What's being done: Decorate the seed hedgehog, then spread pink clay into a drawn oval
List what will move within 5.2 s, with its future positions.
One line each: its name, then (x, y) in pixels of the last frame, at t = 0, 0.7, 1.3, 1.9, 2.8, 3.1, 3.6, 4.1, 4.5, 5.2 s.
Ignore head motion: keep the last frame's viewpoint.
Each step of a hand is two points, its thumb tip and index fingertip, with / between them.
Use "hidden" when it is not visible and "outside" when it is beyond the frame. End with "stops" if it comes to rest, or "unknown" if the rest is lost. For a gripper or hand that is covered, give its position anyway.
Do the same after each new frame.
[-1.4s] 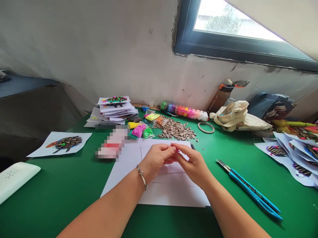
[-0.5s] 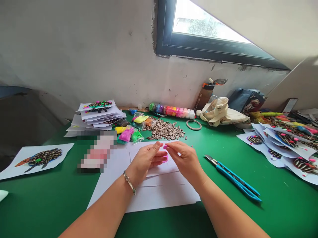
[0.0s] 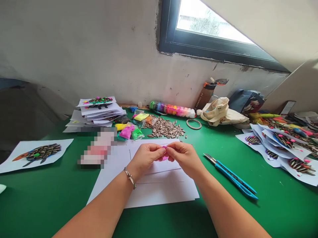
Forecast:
left hand: (170, 149)/(169, 153) (168, 148)/(166, 155) (168, 148)/(165, 156) (169, 151)/(166, 158) (162, 154)/(165, 151) (165, 155)/(166, 151) (167, 156)/(166, 151) (167, 158)/(168, 152) stops
right hand: (167, 147)/(165, 151) (170, 143)/(164, 150) (167, 146)/(163, 151) (166, 147)/(165, 155) (167, 145)/(167, 151) (168, 145)/(166, 146) (172, 148)/(170, 147) (173, 149)/(171, 152) (172, 148)/(166, 148) (173, 154)/(164, 152)

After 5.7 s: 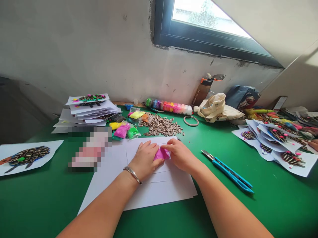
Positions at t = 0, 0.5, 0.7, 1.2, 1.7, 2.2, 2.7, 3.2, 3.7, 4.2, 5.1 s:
right hand: (172, 152)/(160, 148) (172, 152)/(160, 149) (171, 152)/(159, 149) (172, 153)/(163, 152) (175, 153)/(165, 153) (176, 153)/(167, 155) (177, 155)/(164, 153) (176, 154)/(163, 153) (176, 156)/(163, 152) (170, 156)/(161, 153) (168, 156)/(159, 152)

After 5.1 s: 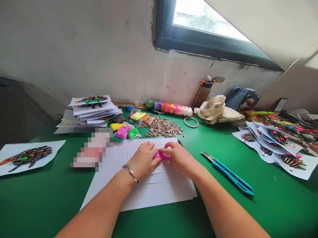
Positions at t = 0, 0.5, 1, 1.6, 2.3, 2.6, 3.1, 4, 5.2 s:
left hand: (162, 157)/(159, 159) (161, 153)/(159, 155) (150, 149)/(156, 150) (146, 153)/(154, 157) (149, 152)/(154, 158) stops
right hand: (169, 157)/(159, 153) (168, 157)/(157, 151) (170, 158)/(157, 152) (173, 159)/(165, 153) (171, 155)/(169, 158) (174, 155)/(168, 157) (178, 160)/(168, 161) (180, 162)/(168, 162) (179, 163)/(165, 162)

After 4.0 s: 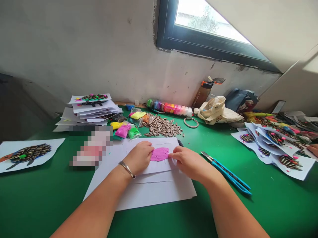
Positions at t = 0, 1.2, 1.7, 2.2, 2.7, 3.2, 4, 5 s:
left hand: (151, 150)/(153, 158) (151, 151)/(154, 157) (151, 151)/(154, 157) (149, 152)/(155, 155) (146, 151)/(153, 155) stops
right hand: (180, 161)/(168, 161) (179, 163)/(165, 162) (174, 165)/(160, 160) (171, 167)/(156, 164) (163, 167)/(150, 163) (164, 166)/(153, 163) (165, 166)/(154, 163) (170, 164)/(157, 158)

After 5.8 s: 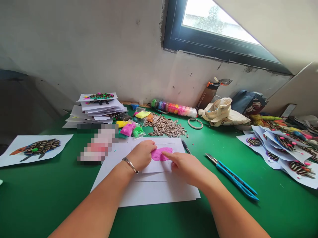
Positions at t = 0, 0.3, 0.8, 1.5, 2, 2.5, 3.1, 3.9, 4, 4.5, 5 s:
left hand: (149, 151)/(155, 156) (149, 152)/(156, 155) (142, 150)/(151, 151) (143, 154)/(149, 157) (144, 154)/(148, 159) (145, 154)/(147, 160) (160, 167)/(156, 148) (168, 169)/(164, 150) (168, 169)/(164, 150) (168, 168)/(164, 148) (162, 164)/(162, 154)
right hand: (175, 164)/(161, 155) (171, 164)/(161, 159) (161, 159)/(154, 152) (150, 167)/(150, 155) (152, 163)/(153, 154) (154, 161)/(155, 154) (168, 162)/(167, 146) (166, 165)/(167, 148) (166, 164)/(168, 146) (166, 163)/(167, 146) (171, 160)/(168, 146)

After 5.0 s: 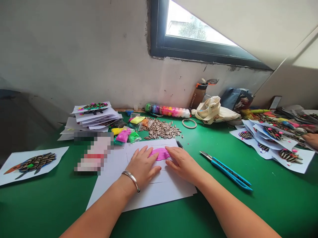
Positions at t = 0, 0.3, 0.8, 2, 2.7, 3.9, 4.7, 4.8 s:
right hand: (168, 162)/(163, 148) (168, 161)/(163, 157) (170, 158)/(165, 157) (170, 159)/(166, 152) (172, 167)/(166, 157) (166, 161)/(165, 152) (163, 160)/(163, 149) (162, 160)/(162, 150)

